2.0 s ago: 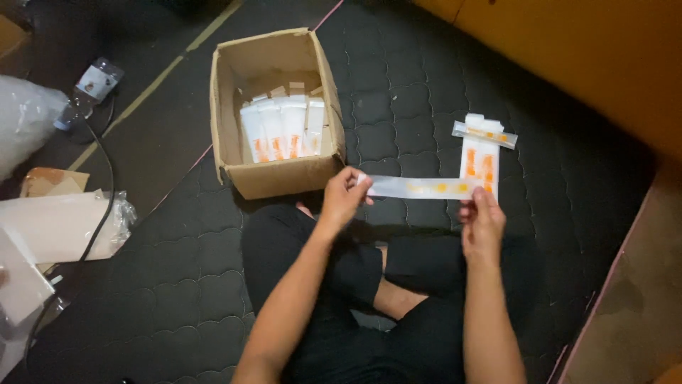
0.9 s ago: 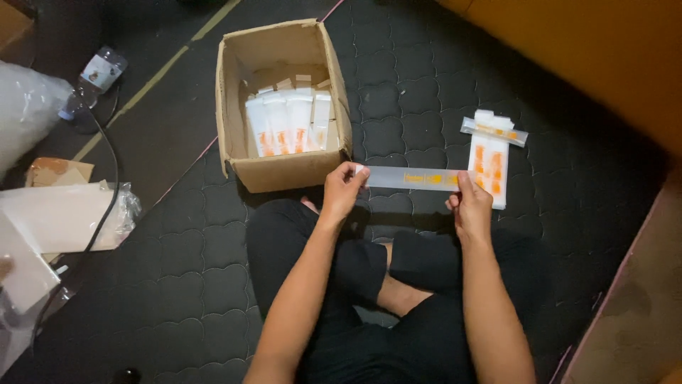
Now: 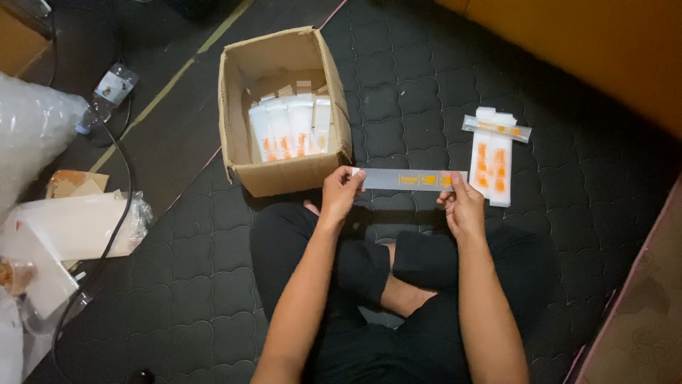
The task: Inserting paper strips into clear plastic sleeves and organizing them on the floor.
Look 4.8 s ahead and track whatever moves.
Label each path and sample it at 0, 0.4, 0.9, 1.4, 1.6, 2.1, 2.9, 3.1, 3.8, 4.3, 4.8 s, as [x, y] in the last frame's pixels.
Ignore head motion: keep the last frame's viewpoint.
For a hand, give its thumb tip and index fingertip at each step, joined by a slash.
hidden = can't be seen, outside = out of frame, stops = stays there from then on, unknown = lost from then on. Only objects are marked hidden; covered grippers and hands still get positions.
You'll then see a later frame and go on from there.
clear plastic sleeve with orange print: [409, 179] [419, 175] [413, 193] [406, 185] [401, 187] [400, 191] [399, 191] [401, 189] [414, 178] stops
left hand: [361, 173]/[361, 175] [373, 188]/[371, 180] [406, 167]/[407, 155] [413, 132]/[408, 154] [405, 133]/[405, 151] [402, 139]/[403, 152] [403, 138]/[407, 149] [399, 136]/[403, 143] [378, 179]/[376, 179] [369, 176]/[368, 176] [367, 179]/[366, 179]
right hand: [454, 174]/[447, 176] [459, 164]/[461, 167] [409, 163]/[408, 171] [402, 188]/[399, 190] [396, 221]/[394, 220] [399, 233]/[395, 228] [399, 233]/[396, 230] [403, 231]/[400, 228] [415, 185]/[411, 187] [422, 172]/[415, 180] [457, 168]/[455, 182]

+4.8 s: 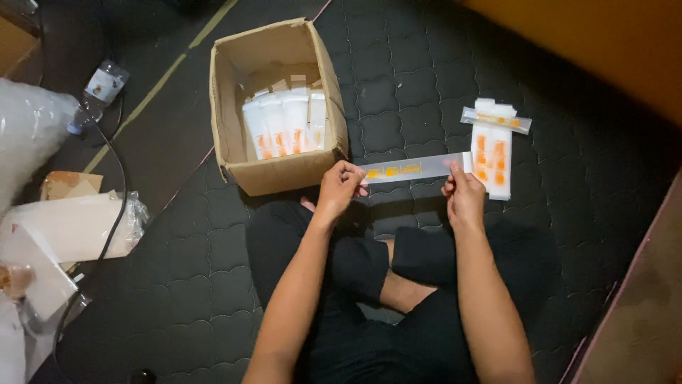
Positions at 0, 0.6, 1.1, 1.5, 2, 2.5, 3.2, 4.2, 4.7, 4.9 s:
clear plastic sleeve with orange print: [413, 169] [413, 168] [424, 177] [400, 172] [398, 168] [393, 174] [392, 176] [406, 180] [404, 179] [403, 176]
left hand: [362, 174]/[361, 173] [361, 173]/[360, 173] [385, 216]/[388, 215] [413, 138]/[412, 163] [395, 113]/[410, 123] [393, 123]/[397, 133] [387, 137]/[389, 138] [398, 145]/[397, 133] [418, 151]/[418, 148] [415, 159]/[414, 158]
right hand: [454, 161]/[452, 175] [453, 162]/[452, 174] [454, 143]/[448, 142] [404, 157]/[399, 158] [401, 200]/[398, 198] [400, 217]/[400, 215] [398, 218]/[401, 215] [401, 220]/[405, 224] [409, 174]/[400, 176] [405, 161]/[395, 169]

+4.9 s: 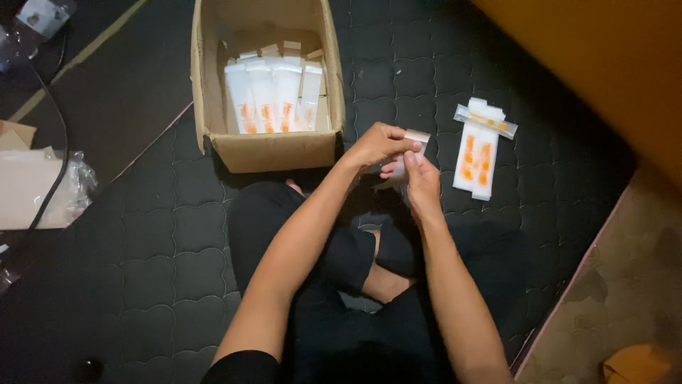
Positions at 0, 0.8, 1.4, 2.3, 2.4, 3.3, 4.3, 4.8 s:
clear plastic sleeve with orange print: [403, 169] [391, 177] [392, 176] [420, 170] [424, 179] [401, 171] [410, 174] [414, 165]
left hand: [418, 152]/[415, 151] [404, 135]/[400, 133] [403, 134]/[399, 132] [373, 169]/[373, 166] [375, 175]/[376, 171] [352, 172]/[354, 169] [363, 186]/[364, 181] [404, 155]/[408, 152]
right hand: [409, 153]/[396, 160] [387, 224]/[371, 228] [388, 224]/[371, 228] [412, 175]/[409, 179] [379, 169]/[373, 167] [448, 165]/[439, 165] [451, 162]/[451, 164] [412, 155]/[411, 162]

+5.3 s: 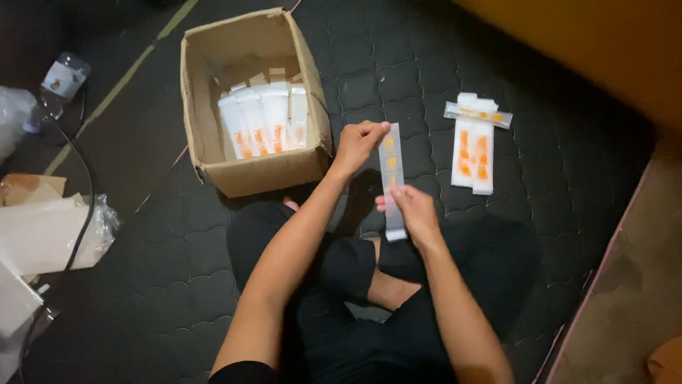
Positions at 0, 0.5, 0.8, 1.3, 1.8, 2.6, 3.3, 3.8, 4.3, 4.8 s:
clear plastic sleeve with orange print: [392, 179] [383, 181] [384, 181] [384, 180] [418, 178] [408, 177] [407, 166] [405, 166] [401, 165] [418, 183]
left hand: [390, 124]/[385, 142] [377, 125]/[379, 135] [377, 125]/[380, 133] [377, 125]/[380, 132] [371, 146]/[373, 145] [367, 175]/[368, 174] [352, 171]/[352, 171] [351, 172]/[350, 172] [348, 171]/[347, 170] [363, 192]/[367, 186]
right hand: [383, 190]/[379, 194] [390, 220]/[383, 219] [389, 220]/[382, 219] [389, 219]/[382, 219] [451, 202]/[449, 203] [369, 163]/[360, 158] [450, 154]/[433, 155] [448, 153]/[434, 164] [442, 153]/[437, 168] [446, 165]/[441, 160]

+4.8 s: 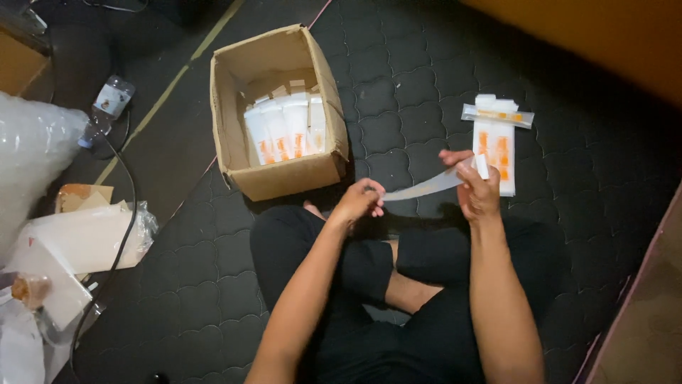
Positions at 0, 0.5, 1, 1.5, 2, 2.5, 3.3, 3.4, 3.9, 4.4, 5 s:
clear plastic sleeve with orange print: [432, 185] [415, 173] [398, 169] [394, 172] [393, 173] [447, 150] [497, 145] [498, 148] [506, 138] [503, 143] [500, 146]
narrow wrapped pack of sleeves: [498, 115] [498, 115] [498, 115] [498, 115] [498, 115] [498, 115] [498, 115] [496, 117] [497, 84] [498, 108] [489, 115]
left hand: [378, 195]/[382, 189] [413, 151]/[415, 153] [392, 119]/[398, 125] [390, 120]/[397, 128] [385, 122]/[393, 132] [435, 97]/[433, 105] [476, 125]/[485, 107] [472, 127]/[482, 107] [475, 105]/[475, 89] [471, 124]/[477, 109] [454, 78]/[448, 70]
right hand: [457, 165]/[453, 161] [452, 143]/[410, 156] [415, 173]/[395, 181] [413, 216]/[396, 222] [412, 217]/[395, 222] [462, 195]/[453, 198] [507, 173]/[498, 185] [512, 172]/[503, 184] [508, 168]/[500, 178] [500, 167]/[497, 177] [502, 156]/[511, 156]

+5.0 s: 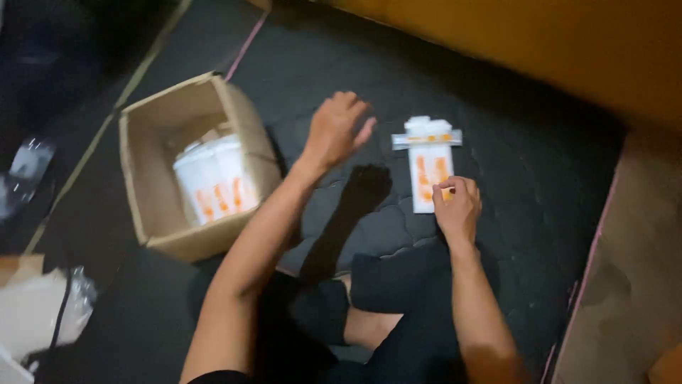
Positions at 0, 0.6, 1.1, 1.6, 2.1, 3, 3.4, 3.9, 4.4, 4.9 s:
clear plastic sleeve with orange print: hidden hidden [253, 163] [208, 140] [332, 200] [353, 205] [347, 205] [347, 206] [349, 207] [360, 218]
left hand: [373, 122]/[365, 114] [210, 171]/[215, 172] [237, 186]/[240, 177] [158, 115]/[180, 110] [302, 191]/[301, 186] [307, 209]/[308, 206] [300, 206]/[300, 205] [300, 207]/[300, 205] [306, 213]/[305, 210] [330, 249]/[329, 242]
right hand: [437, 188]/[445, 188] [227, 173]/[226, 165] [244, 162]/[255, 155] [194, 136]/[202, 146] [344, 202]/[345, 184] [371, 212]/[363, 195] [398, 209]/[392, 195] [397, 209]/[391, 195] [387, 208]/[392, 194] [393, 188]/[381, 183]

